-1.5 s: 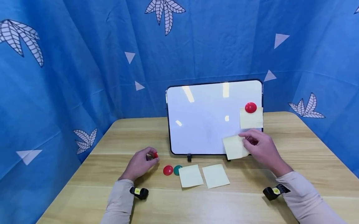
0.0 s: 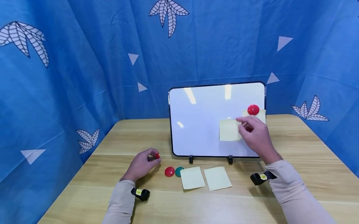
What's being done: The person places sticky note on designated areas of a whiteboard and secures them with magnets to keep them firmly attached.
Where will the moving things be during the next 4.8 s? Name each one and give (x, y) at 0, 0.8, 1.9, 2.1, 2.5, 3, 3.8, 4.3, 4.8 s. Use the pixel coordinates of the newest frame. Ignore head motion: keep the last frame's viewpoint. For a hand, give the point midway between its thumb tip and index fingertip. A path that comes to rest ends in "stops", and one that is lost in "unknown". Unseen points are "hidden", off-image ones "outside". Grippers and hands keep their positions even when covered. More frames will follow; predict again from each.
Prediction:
yellow sticky note: (230, 130) (229, 125) (230, 122) stops
red round magnet: (158, 156) (157, 156) (157, 155) (158, 155) (158, 155) (163, 155) (166, 155) stops
left hand: (157, 158) (157, 158) (158, 158) (158, 158) (158, 157) (163, 156) (166, 157) stops
right hand: (236, 123) (236, 118) stops

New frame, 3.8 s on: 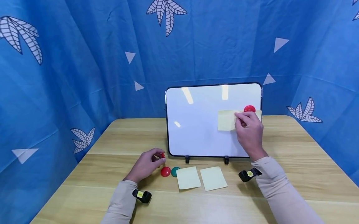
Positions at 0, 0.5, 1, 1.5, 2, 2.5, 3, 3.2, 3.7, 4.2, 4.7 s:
red round magnet: (162, 155) (163, 154) (164, 154) (165, 154) (168, 151) (174, 146) (180, 136) (184, 134) (192, 128) (200, 126) (205, 125)
left hand: (163, 157) (164, 156) (165, 156) (165, 157) (169, 152) (174, 148) (181, 138) (184, 136) (192, 129) (200, 127) (205, 125)

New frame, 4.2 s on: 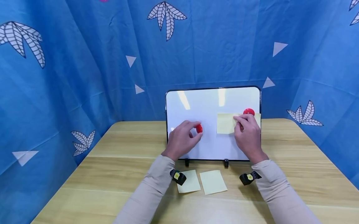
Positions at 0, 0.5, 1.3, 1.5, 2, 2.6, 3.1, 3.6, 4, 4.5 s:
red round magnet: (199, 128) (204, 127) (214, 120) (215, 119) (221, 117) (224, 115) (227, 114) stops
left hand: (200, 130) (205, 128) (214, 120) (215, 120) (221, 118) (224, 116) (228, 115) stops

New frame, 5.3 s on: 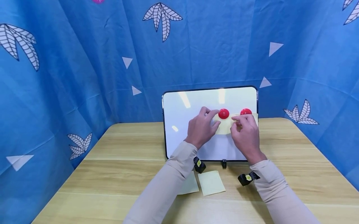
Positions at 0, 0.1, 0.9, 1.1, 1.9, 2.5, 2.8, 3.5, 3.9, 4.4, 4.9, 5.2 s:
left hand: (218, 117) (216, 118) (206, 144) (202, 149) (192, 158) (187, 161) (183, 163) (172, 162) (171, 170) (171, 174) (171, 177) (171, 177)
right hand: (231, 121) (231, 121) (231, 123) (231, 123) (229, 129) (223, 141) (218, 148) (212, 165) (213, 172) (212, 174) (214, 176) (214, 177)

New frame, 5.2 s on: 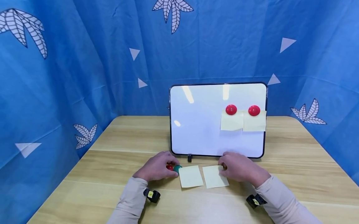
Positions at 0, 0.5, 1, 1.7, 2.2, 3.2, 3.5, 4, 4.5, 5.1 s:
green round magnet: (178, 169) (176, 167) (176, 163) (176, 157) (177, 156) (177, 155) stops
yellow sticky note: (215, 177) (215, 175) (216, 175) (214, 173) (211, 170) (212, 167) (211, 166) (212, 164) (211, 160) (211, 154)
yellow sticky note: (191, 177) (190, 175) (189, 171) (188, 168) (191, 171) stops
left hand: (176, 172) (175, 170) (174, 166) (175, 161) (176, 159) (176, 156) stops
right hand: (219, 173) (220, 172) (221, 171) (218, 168) (216, 165) (214, 159) (216, 159) (214, 158) (215, 157) (215, 152)

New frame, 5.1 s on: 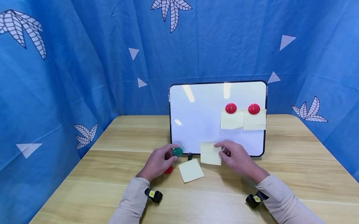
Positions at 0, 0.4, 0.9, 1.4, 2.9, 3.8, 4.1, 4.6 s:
yellow sticky note: (211, 153) (212, 150) (212, 149) (213, 148) (214, 134) (209, 126) (209, 123) (211, 122)
right hand: (215, 151) (217, 147) (218, 145) (218, 144) (220, 129) (214, 121) (214, 118) (216, 118)

